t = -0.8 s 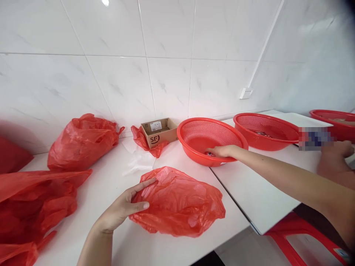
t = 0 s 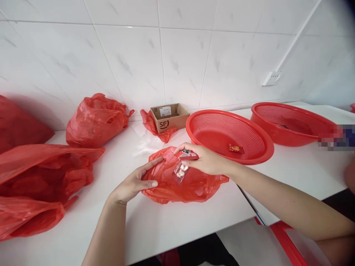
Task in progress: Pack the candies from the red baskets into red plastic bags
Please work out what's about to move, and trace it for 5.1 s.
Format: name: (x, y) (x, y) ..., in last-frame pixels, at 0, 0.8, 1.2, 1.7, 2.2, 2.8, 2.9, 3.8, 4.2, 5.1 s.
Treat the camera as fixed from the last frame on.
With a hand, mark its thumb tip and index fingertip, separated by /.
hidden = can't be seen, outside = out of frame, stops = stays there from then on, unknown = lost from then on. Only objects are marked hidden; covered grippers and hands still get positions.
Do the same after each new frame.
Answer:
red plastic bag: (180, 181) (178, 180) (181, 178) (182, 176) (179, 177) (179, 178) (179, 178) (175, 184) (169, 178) (135, 205)
handful of red-wrapped candies: (185, 160) (179, 178) (179, 178) (179, 178) (179, 178) (179, 178) (179, 178) (179, 178) (179, 178) hidden
red and gold candy: (235, 149) (235, 149) (231, 147) (217, 139) (172, 171) (172, 171) (172, 171) (172, 171) hidden hidden
red, black and white candy packet: hidden hidden hidden hidden (210, 156) (210, 156) (211, 157) (169, 161) (166, 171) hidden
left hand: (159, 181)/(164, 158) (158, 181)/(162, 156) (158, 181)/(162, 156) (159, 180)/(162, 157) (158, 178)/(161, 155) (159, 178)/(162, 155) (158, 178)/(162, 155) (156, 179)/(159, 154) (152, 173)/(149, 151) unknown
right hand: (183, 161)/(176, 155) (184, 164)/(175, 149) (230, 158)/(223, 144) (206, 137)/(210, 138) (221, 167)/(215, 154) (213, 158)/(205, 145) (213, 161)/(203, 148) (167, 165)/(164, 164) (182, 190)/(173, 173) (212, 99)/(200, 109)

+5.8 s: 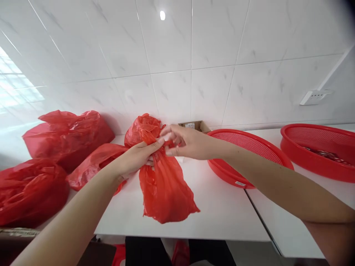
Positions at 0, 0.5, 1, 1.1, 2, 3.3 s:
red plastic bag: (165, 186) (157, 176) (168, 184) (172, 179) (178, 183) (169, 190)
left hand: (166, 140)/(167, 153) (163, 142)/(162, 153) (156, 166)/(165, 166) (153, 162)/(163, 158) (167, 150)/(174, 156) (161, 162)/(161, 159)
right hand: (167, 151)/(161, 139) (167, 147)/(173, 149) (166, 146)/(158, 144) (165, 149)/(157, 145) (171, 133)/(173, 141) (166, 162)/(164, 157)

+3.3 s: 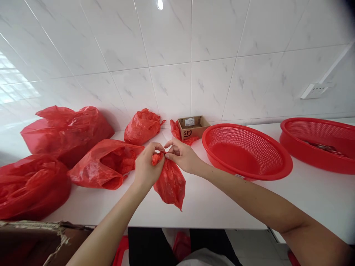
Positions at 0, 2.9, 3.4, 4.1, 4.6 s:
red plastic bag: hidden hidden hidden (172, 182) (165, 213)
round red mesh basket: (322, 146) (322, 146) (322, 146) (322, 146) (343, 144)
left hand: (162, 155)/(162, 152) (98, 187)/(95, 186) (124, 149)/(122, 151) (140, 181)/(140, 181) (167, 180)/(167, 178)
right hand: (166, 156)/(165, 150) (183, 188)/(181, 192) (184, 188)/(181, 192) (229, 176)/(228, 178) (298, 141)/(307, 148)

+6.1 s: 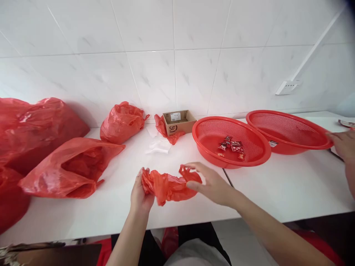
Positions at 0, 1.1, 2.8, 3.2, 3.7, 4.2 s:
red plastic bag: (169, 185) (168, 184) (155, 185) (160, 181) (162, 189) (168, 192)
right hand: (188, 181)/(185, 166) (208, 165)/(199, 175) (157, 202)/(158, 200) (179, 169)/(177, 162) (180, 183)/(169, 172) (193, 198)/(172, 175)

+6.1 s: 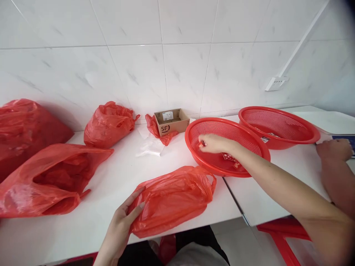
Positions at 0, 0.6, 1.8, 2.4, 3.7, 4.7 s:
red and gold wrapped candies: (202, 143) (181, 184) stops
handful of dark red candy packets: (227, 157) hidden (164, 172) (165, 208) stops
red candy packet with white dots: (227, 146) (227, 146) (227, 146) (227, 146) (184, 188) (185, 201)
right hand: (200, 143)/(201, 142) (197, 145)/(196, 141) (165, 177)/(166, 175) (177, 184)/(167, 181) (176, 187)/(176, 178) (199, 148)/(190, 137)

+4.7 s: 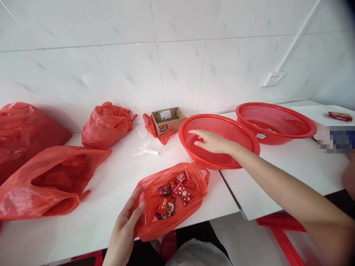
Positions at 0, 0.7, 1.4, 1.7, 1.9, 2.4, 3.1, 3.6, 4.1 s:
red plastic bag: (169, 201) (160, 212) (156, 245) (120, 214) (100, 202) (137, 178) (96, 212) (99, 210) (107, 194)
round red mesh basket: (219, 142) (211, 156) stops
left hand: (143, 199)/(141, 186) (117, 232)/(117, 226) outside/(139, 233) (41, 230)/(42, 221) outside/(5, 182) unknown
right hand: (195, 145)/(187, 135) (201, 187)/(207, 195) (185, 143)/(187, 154) (191, 117)/(190, 128) (180, 116)/(183, 127) (163, 99)/(170, 108) (59, 150)/(78, 150) (99, 154)/(101, 154) (97, 144)/(90, 146)

